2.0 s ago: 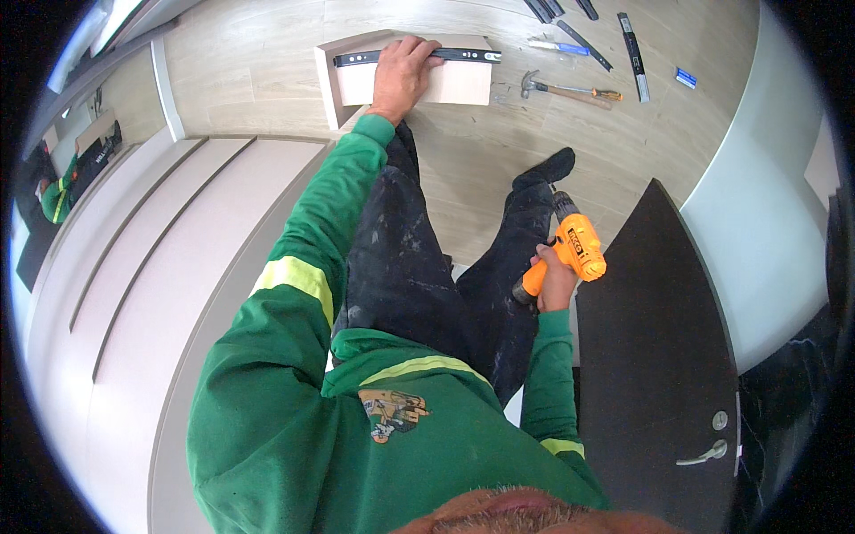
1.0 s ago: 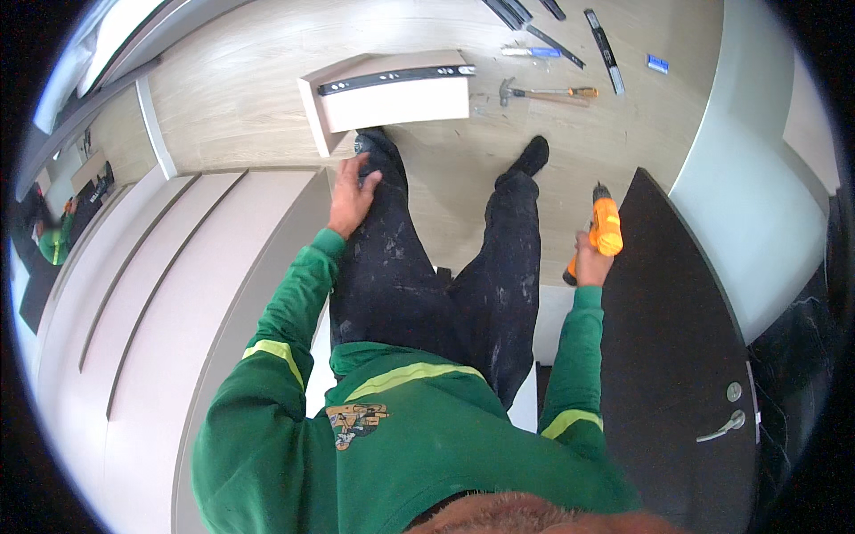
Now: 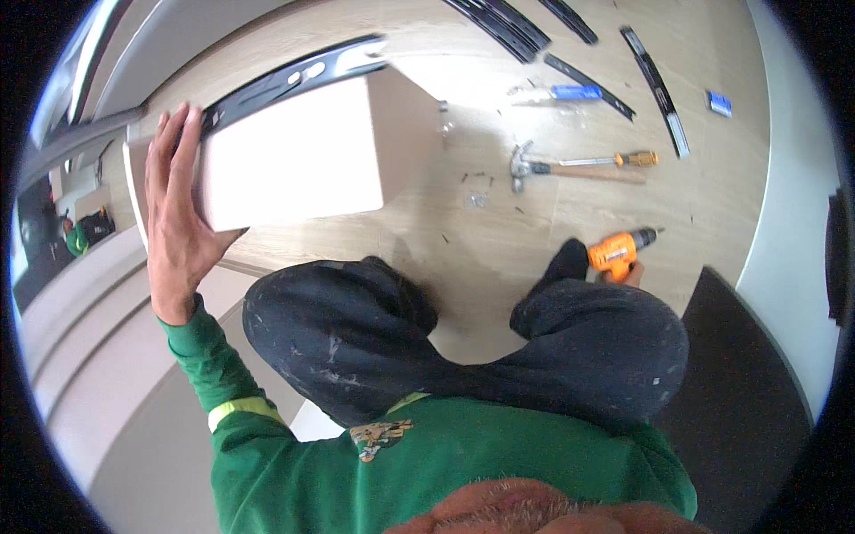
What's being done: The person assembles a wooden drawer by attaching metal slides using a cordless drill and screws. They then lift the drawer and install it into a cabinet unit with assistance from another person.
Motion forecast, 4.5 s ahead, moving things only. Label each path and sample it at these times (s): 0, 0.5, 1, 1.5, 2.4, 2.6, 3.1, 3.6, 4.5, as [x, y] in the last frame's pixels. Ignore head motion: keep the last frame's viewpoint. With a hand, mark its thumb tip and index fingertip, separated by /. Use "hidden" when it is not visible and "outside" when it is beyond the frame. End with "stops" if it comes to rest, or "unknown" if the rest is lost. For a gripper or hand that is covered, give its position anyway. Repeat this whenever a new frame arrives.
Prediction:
light wooden drawer: [294, 147] [311, 116] [293, 99] outside [110, 128] [194, 109] hidden hidden hidden
left hand: [255, 209]/[199, 109] [278, 202]/[238, 183] [261, 191]/[246, 177] [55, 203]/[165, 54] [266, 203]/[327, 179] [225, 256]/[307, 224] unknown
right hand: [603, 269]/[622, 258] [515, 201]/[542, 116] [449, 105]/[462, 43] unknown

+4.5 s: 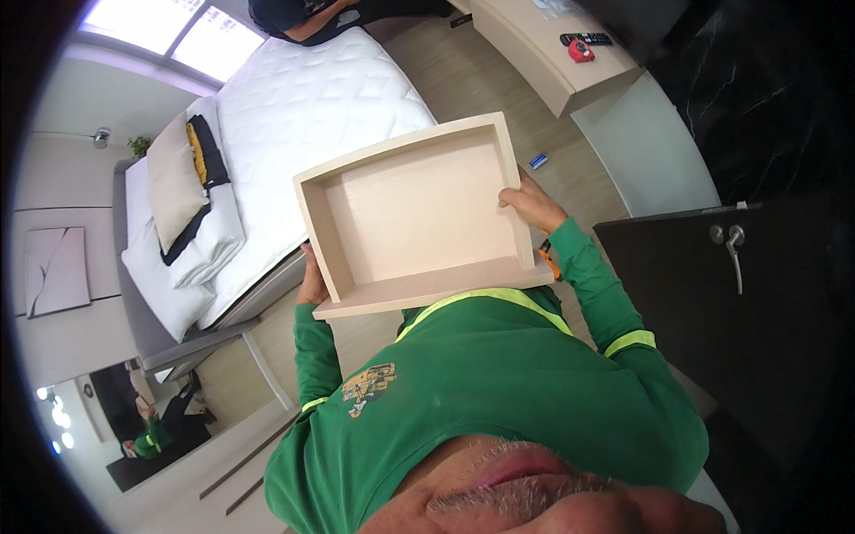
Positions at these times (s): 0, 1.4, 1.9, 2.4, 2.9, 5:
light wooden drawer: [417, 216] [359, 81] [364, 75] [367, 48] [360, 43] [380, 39]
left hand: [302, 247]/[332, 241] [265, 110]/[285, 127] [269, 83]/[276, 88] [296, 27]/[297, 31] [313, 12]/[318, 15] [360, 6]/[364, 9]
right hand: [501, 197]/[499, 173] [442, 25]/[428, 38] [454, 48]/[433, 59] [444, 57]/[438, 63] [427, 56]/[422, 56] [450, 49]/[451, 50]

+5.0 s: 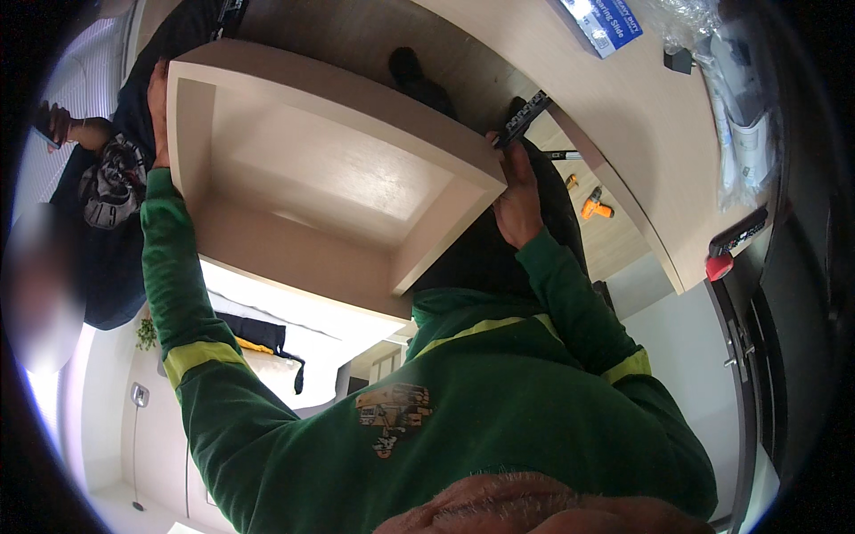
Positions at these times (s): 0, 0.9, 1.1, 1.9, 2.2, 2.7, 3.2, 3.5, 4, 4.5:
light wooden drawer: [327, 180] [327, 163] [329, 159] [327, 161] stops
left hand: [182, 79]/[189, 63] [208, 89]/[212, 73] [210, 104]/[213, 86] [210, 118]/[212, 98] [210, 123]/[211, 103] [209, 126]/[210, 106] [206, 127]/[208, 109] [203, 121]/[206, 106] [188, 100]/[198, 92] [177, 89]/[195, 83]
right hand: [498, 155]/[489, 136] [516, 136]/[501, 135] [517, 139]/[502, 133] [512, 138]/[497, 134] stops

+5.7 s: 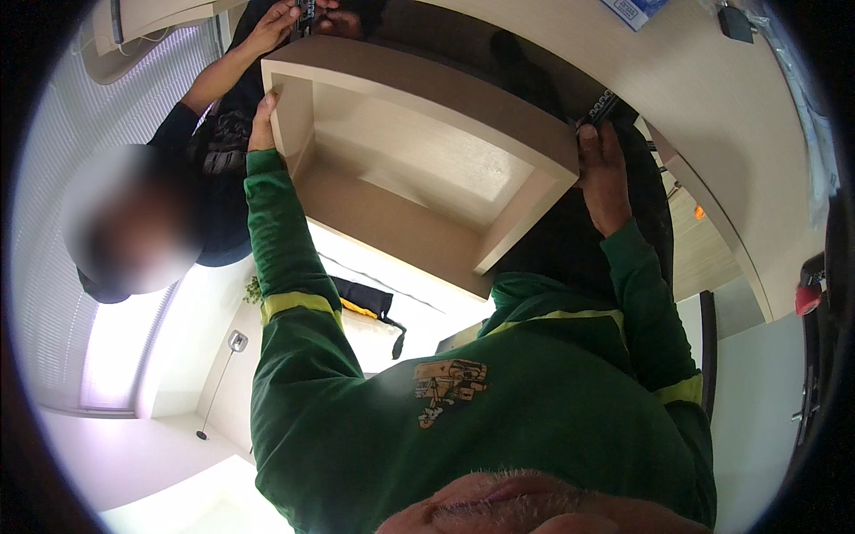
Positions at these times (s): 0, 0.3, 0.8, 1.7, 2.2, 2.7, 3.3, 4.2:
left hand: [267, 96]/[287, 86] [264, 94]/[286, 84] [295, 94]/[284, 90] [291, 101]/[272, 106] [299, 93]/[278, 100] [302, 88]/[279, 94] [297, 90]/[277, 96] [503, 216]/[463, 164]

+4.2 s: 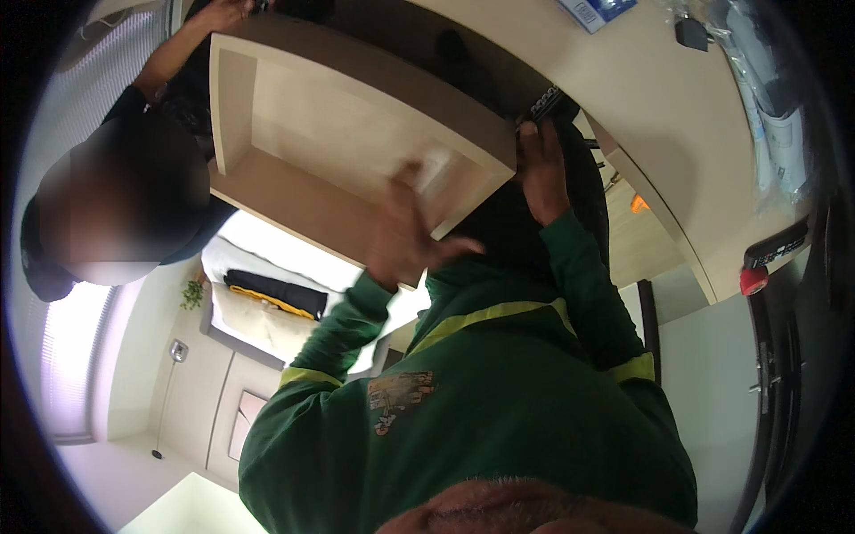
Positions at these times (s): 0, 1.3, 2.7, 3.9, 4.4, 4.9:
light wooden drawer: [354, 144] [336, 165] [376, 161] [326, 152] [356, 140] [348, 148]
left hand: [436, 204]/[397, 151] [463, 210]/[468, 187] [458, 212]/[460, 179] [424, 216]/[403, 183] [352, 216]/[376, 190] unknown
right hand: [529, 123]/[520, 118] [547, 114]/[537, 128] [536, 108]/[528, 107] [546, 110]/[536, 92] [543, 107]/[524, 101] [552, 101]/[539, 92]

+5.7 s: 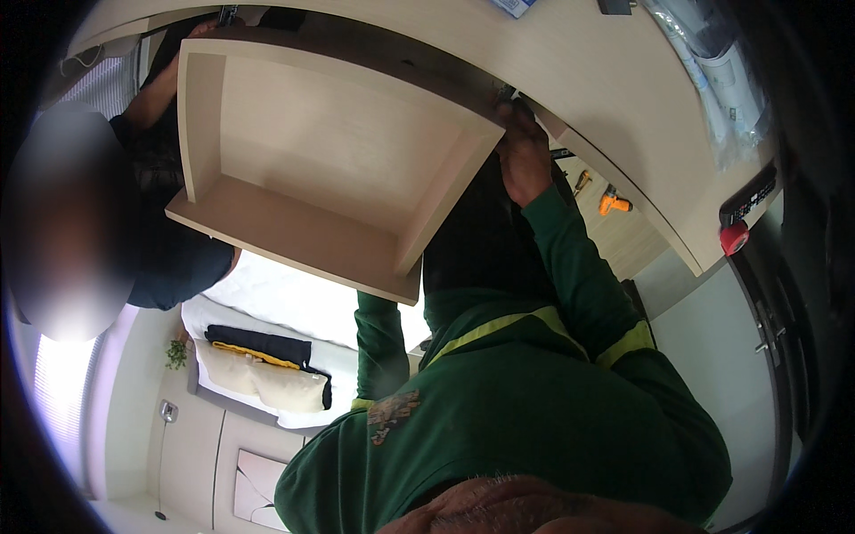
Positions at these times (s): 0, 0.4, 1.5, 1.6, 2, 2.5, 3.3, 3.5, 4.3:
light wooden drawer: [331, 160] [336, 152] [321, 98] stops
right hand: [505, 106]/[495, 92] [500, 117]/[499, 92] [635, 208]/[622, 202] [634, 217]/[623, 216] [631, 246]/[625, 245] [631, 293]/[629, 285] [674, 275]/[671, 273] [668, 283]/[665, 278] [652, 283]/[651, 280]

